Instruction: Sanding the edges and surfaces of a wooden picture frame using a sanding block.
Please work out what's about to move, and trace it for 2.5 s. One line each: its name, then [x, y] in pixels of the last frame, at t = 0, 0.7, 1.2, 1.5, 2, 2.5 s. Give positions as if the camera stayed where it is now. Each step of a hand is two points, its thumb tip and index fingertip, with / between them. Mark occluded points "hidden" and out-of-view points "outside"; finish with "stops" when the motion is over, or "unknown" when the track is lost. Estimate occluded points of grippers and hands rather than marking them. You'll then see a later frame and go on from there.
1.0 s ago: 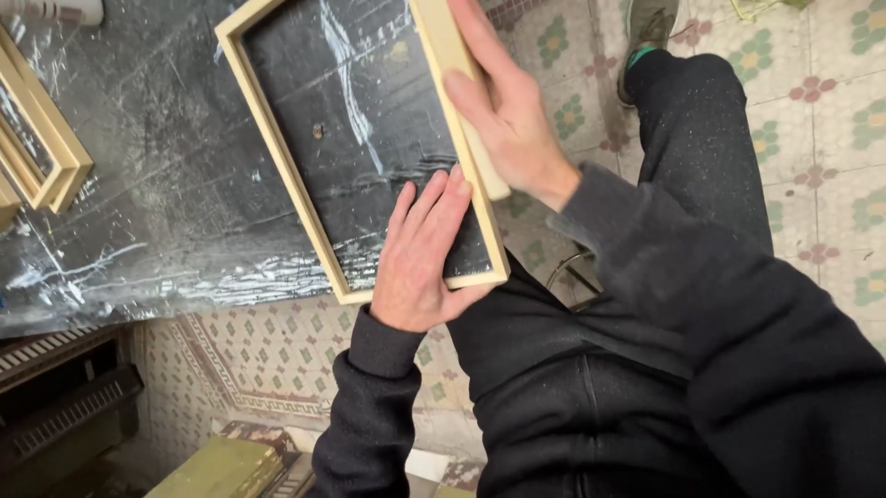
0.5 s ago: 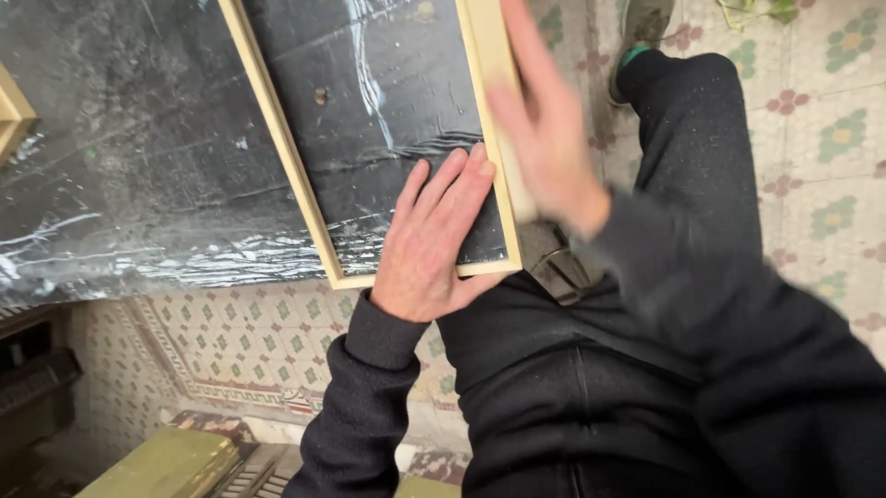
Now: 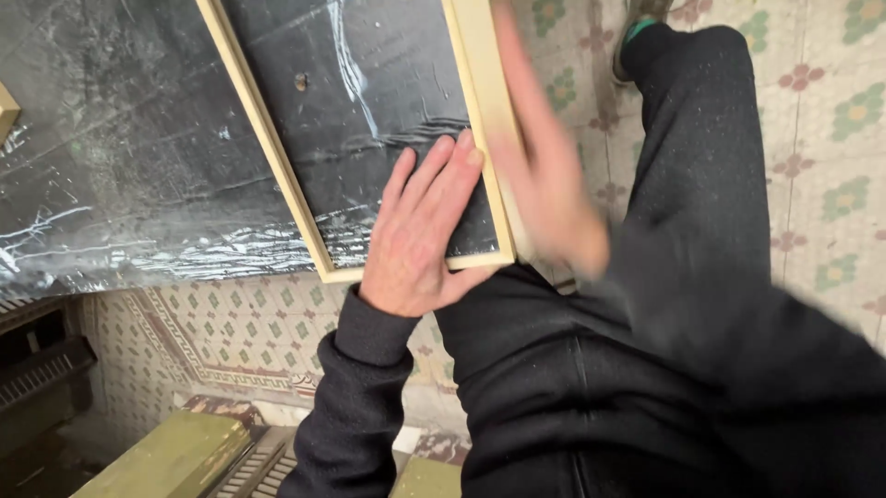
wooden sanding block: [494, 111] [658, 211] [554, 217] outside outside [467, 86]
left hand: [507, 259]/[473, 153] [504, 256]/[478, 155] [507, 256]/[480, 149] [492, 272]/[470, 146] [493, 274]/[460, 155] [488, 276]/[456, 160]
right hand: [500, 159]/[509, 73] [664, 249]/[693, 174] [562, 263]/[569, 199] [483, 16]/outside outside [450, 96]/outside

